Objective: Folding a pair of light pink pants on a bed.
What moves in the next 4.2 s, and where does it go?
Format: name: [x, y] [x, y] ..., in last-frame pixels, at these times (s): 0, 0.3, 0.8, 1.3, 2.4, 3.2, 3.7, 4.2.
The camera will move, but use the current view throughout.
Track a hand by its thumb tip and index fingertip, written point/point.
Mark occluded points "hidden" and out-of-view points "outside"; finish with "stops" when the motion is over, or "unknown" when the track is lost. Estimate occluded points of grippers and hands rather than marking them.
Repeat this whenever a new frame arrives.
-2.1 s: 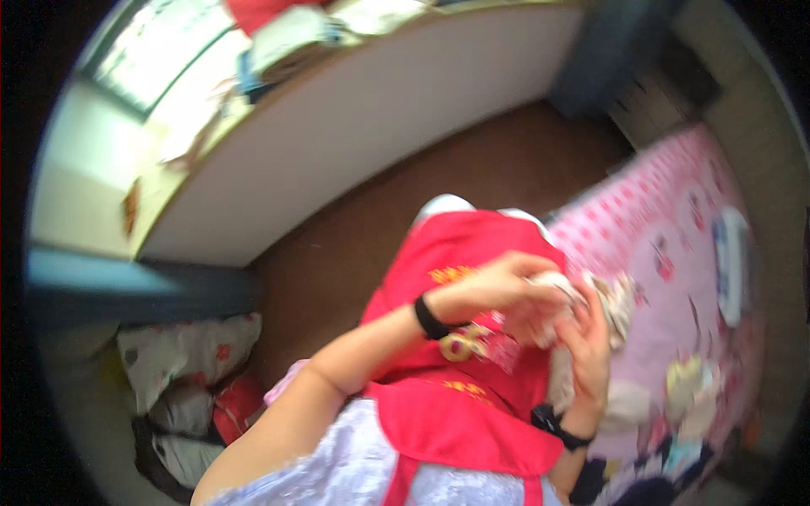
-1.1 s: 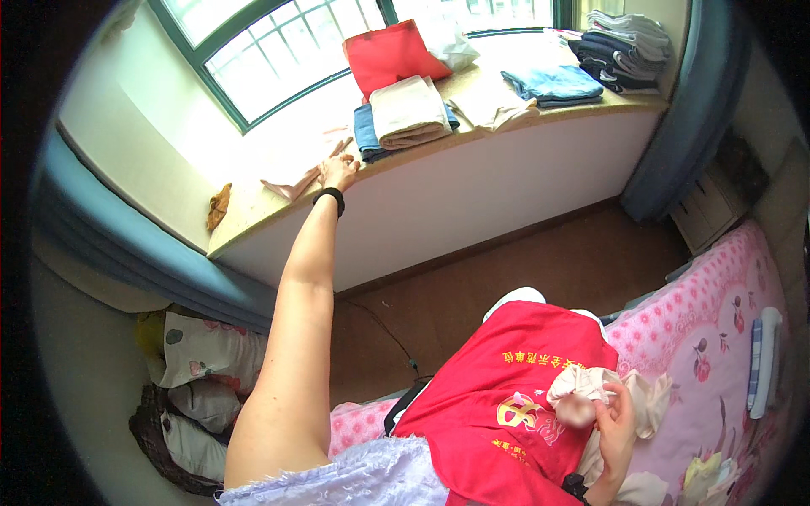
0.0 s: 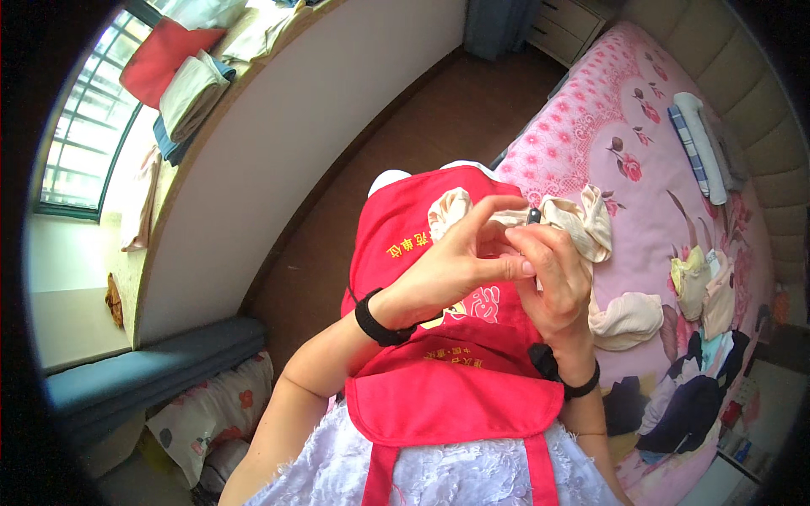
light pink pants: [572, 230] [572, 230] [572, 230] [572, 230] [535, 236] [551, 264] [545, 265] [540, 265]
metal nail clipper: [533, 219] [512, 251] [567, 222] [560, 219] [551, 224] [567, 236] [561, 238] [554, 239]
left hand: [532, 266]/[530, 209] [510, 229]/[512, 199] [401, 159]/[414, 169] [432, 172]/[443, 190] [473, 275]/[478, 252] [524, 266]/[528, 240] [521, 268]/[526, 236] [520, 265]/[523, 237]
right hand: [513, 267]/[514, 230] [502, 265]/[509, 212] [535, 251]/[575, 209] [539, 249]/[579, 206] [546, 253]/[576, 205] [635, 239]/[591, 206] [627, 237]/[582, 211] [621, 236]/[576, 211]

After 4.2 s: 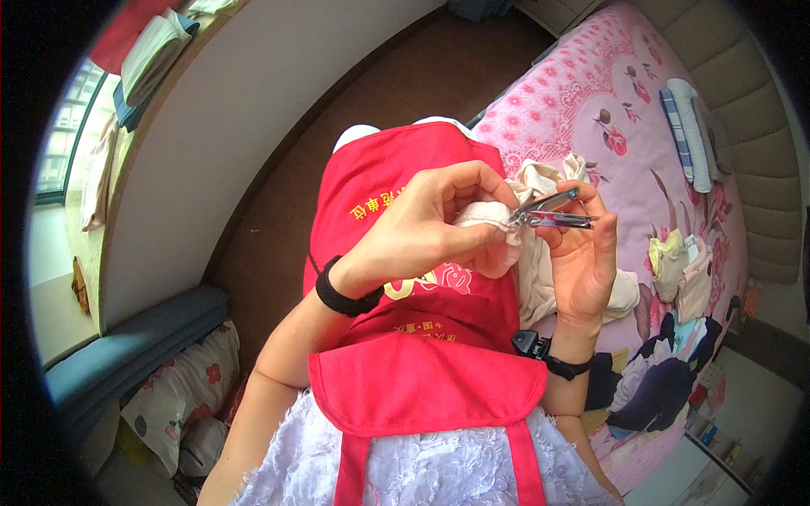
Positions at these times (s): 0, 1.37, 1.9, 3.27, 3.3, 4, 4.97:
light pink pants: [532, 240] [530, 250] [530, 243] [560, 197] stops
metal nail clipper: [549, 211] [546, 214] [541, 209] [539, 216] [539, 213] [520, 204] [437, 188]
left hand: [505, 237]/[508, 205] [504, 239]/[508, 209] [502, 234]/[507, 205] [498, 225]/[497, 211] [499, 220]/[494, 210] [223, 139]/[221, 152] [426, 206]/[432, 190]
right hand: [620, 215]/[568, 183] [616, 215]/[564, 187] [604, 199]/[558, 185] [578, 205]/[565, 200] [578, 203]/[564, 196] [571, 202]/[549, 179] [446, 226]/[455, 208]

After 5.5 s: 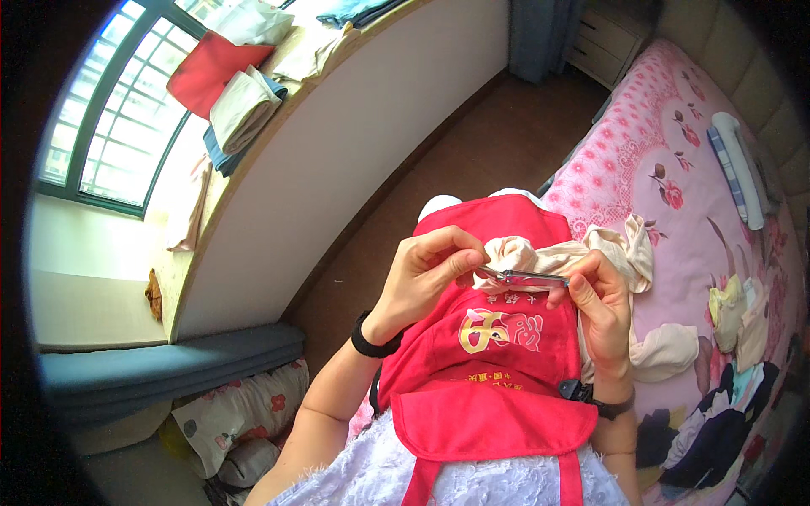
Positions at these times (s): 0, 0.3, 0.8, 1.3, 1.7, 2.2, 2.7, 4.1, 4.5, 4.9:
light pink pants: [614, 256] [614, 256] [614, 256] [614, 256] [614, 256] [614, 256] [614, 256] [611, 271] [614, 266] [589, 259]
metal nail clipper: [526, 277] [543, 260] [524, 236] [511, 245] [420, 204] [217, 189] [213, 183] hidden hidden hidden
left hand: [478, 251]/[484, 258] [492, 251]/[493, 265] [511, 233]/[540, 222] [515, 259]/[533, 256] [422, 211]/[434, 196] [223, 197]/[216, 193] [205, 197]/[204, 196] [502, 327]/[520, 318] [498, 270]/[504, 259] [504, 243]/[539, 225]
right hand: [576, 271]/[571, 282] [592, 256]/[584, 267] [536, 265]/[527, 260] [527, 277]/[504, 260] [540, 279]/[524, 269] [592, 252]/[585, 251] [596, 271]/[589, 270] [547, 329]/[542, 307] [557, 309]/[556, 294] [620, 276]/[630, 265]

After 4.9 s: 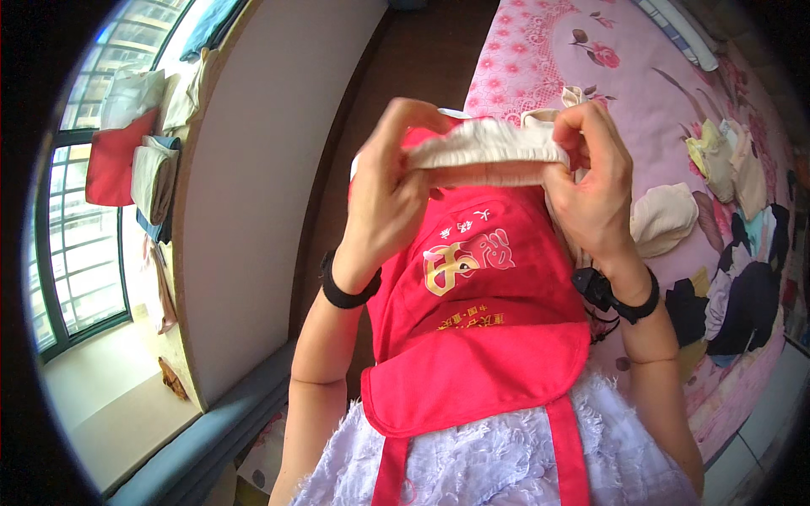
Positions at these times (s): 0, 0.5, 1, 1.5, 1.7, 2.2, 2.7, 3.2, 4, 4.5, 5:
light pink pants: [529, 149] [537, 134] [537, 134] [537, 134] [570, 164] [651, 118] hidden [582, 65] [588, 46] [578, 56] [566, 69]
left hand: [413, 172]/[438, 136] [334, 165]/[312, 139] [384, 224]/[380, 217] [378, 220]/[379, 214] [382, 208]/[383, 201] [395, 131]/[397, 124] [465, 102]/[467, 93] [502, 102]/[511, 80] [555, 140]/[550, 109] [511, 94]/[526, 100] outside
right hand: [564, 153]/[569, 137] [555, 196]/[557, 158] [550, 192]/[548, 136] [673, 205]/[693, 188] [666, 210]/[686, 219] [749, 65]/[739, 59] unknown

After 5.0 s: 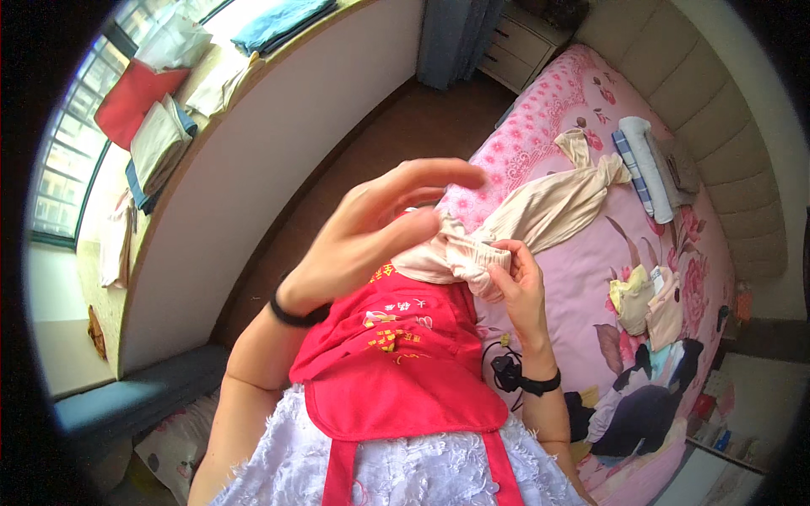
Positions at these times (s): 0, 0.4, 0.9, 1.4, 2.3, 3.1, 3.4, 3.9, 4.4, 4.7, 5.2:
light pink pants: [521, 220] [510, 224] [517, 223] [519, 224] [513, 229] [509, 232] [509, 230] [558, 129] outside outside outside
left hand: [447, 220]/[473, 171] outside unknown
right hand: [495, 263]/[498, 247] [473, 269]/[474, 256] [470, 272]/[473, 258] [490, 273]/[491, 260] [500, 280]/[503, 268] [485, 289]/[491, 270] [497, 300]/[508, 285] [710, 159]/[705, 140] unknown

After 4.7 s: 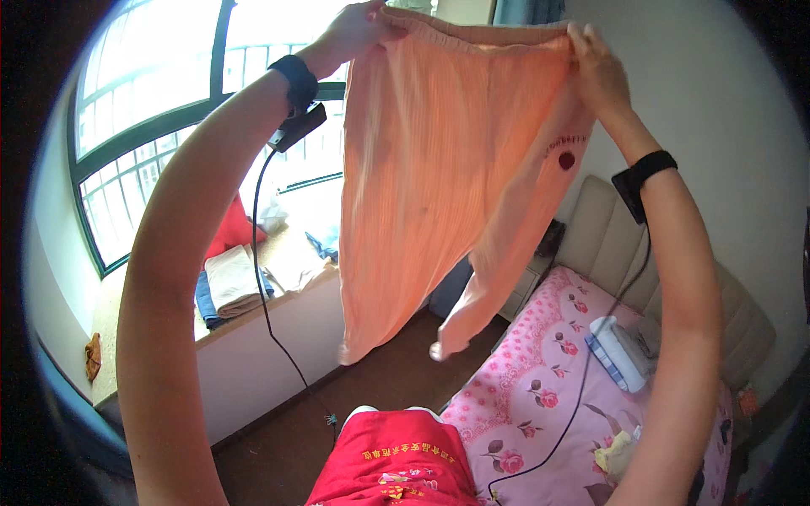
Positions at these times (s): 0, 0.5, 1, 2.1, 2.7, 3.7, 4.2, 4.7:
light pink pants: [456, 164] [417, 192] [416, 231] [421, 275] [427, 288] [432, 275] [448, 244] [474, 266]
left hand: [400, 29]/[406, 20] [386, 91]/[384, 88] [349, 106]/[351, 109] [367, 140]/[366, 144] [455, 159]/[448, 169] [433, 137]/[447, 153] [404, 307]/[408, 308] [418, 293]/[408, 275]
right hand: [587, 55]/[576, 39] [565, 94]/[561, 83] [515, 140]/[523, 141] [508, 168]/[514, 173] [452, 164]/[459, 163] [472, 152]/[467, 147] [497, 107]/[494, 103] [553, 131]/[549, 123]

